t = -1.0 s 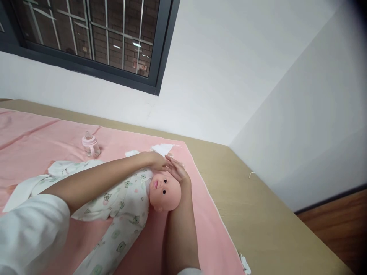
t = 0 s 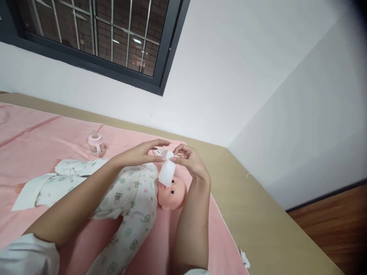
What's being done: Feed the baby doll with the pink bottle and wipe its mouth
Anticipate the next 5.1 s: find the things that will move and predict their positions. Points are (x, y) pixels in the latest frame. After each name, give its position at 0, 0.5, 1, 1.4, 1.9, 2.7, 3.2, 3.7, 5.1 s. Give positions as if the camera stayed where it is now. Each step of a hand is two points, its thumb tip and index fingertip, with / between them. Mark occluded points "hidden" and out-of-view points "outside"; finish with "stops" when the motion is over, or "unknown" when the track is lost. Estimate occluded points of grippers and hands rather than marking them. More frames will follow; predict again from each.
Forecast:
white wipe: (167, 170) (155, 182) (157, 173) (151, 189) (154, 198) (156, 192) (157, 189) (158, 185) (159, 191)
left hand: (166, 159)/(171, 144) (154, 177)/(155, 173) (156, 169)/(154, 170) (163, 183)/(157, 183) (160, 185)/(158, 189) (158, 178)/(160, 181) (158, 175)/(163, 180) (157, 172)/(164, 177) (161, 180)/(164, 186)
right hand: (170, 161)/(175, 155) (169, 174)/(172, 162) (167, 168)/(167, 156) (180, 163)/(178, 155) (171, 169)/(171, 162) (172, 165)/(172, 162) stops

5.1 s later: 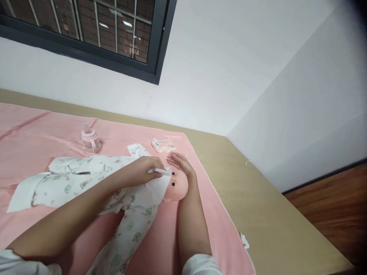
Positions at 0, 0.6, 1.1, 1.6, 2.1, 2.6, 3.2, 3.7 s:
white wipe: (159, 185) (154, 194) (152, 192) (154, 186) (157, 183) (157, 185) (157, 185) (153, 168)
left hand: (161, 173)/(164, 179) (160, 178)/(157, 182) (156, 175)/(155, 180) (157, 170)/(160, 173) (156, 168)/(164, 171) (156, 173)/(168, 177) (156, 172)/(167, 175) (148, 160)/(158, 162)

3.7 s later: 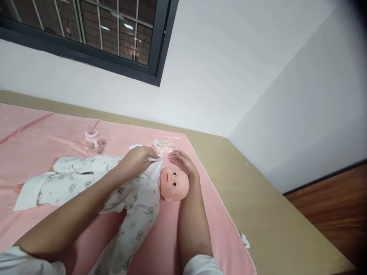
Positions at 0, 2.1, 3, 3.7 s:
pink baby bottle: (94, 141) (91, 140) (102, 133) (141, 148)
white wipe: (154, 168) (165, 143) (165, 143) hidden
clear bottle cap: hidden (183, 151) (187, 150) (162, 139)
left hand: (150, 160)/(160, 162) (87, 144)/(92, 130) (103, 138)/(106, 124) (141, 157)/(150, 133)
right hand: (176, 153)/(174, 150) (181, 153)/(184, 145) (181, 150)/(189, 142) (153, 149)/(172, 123)

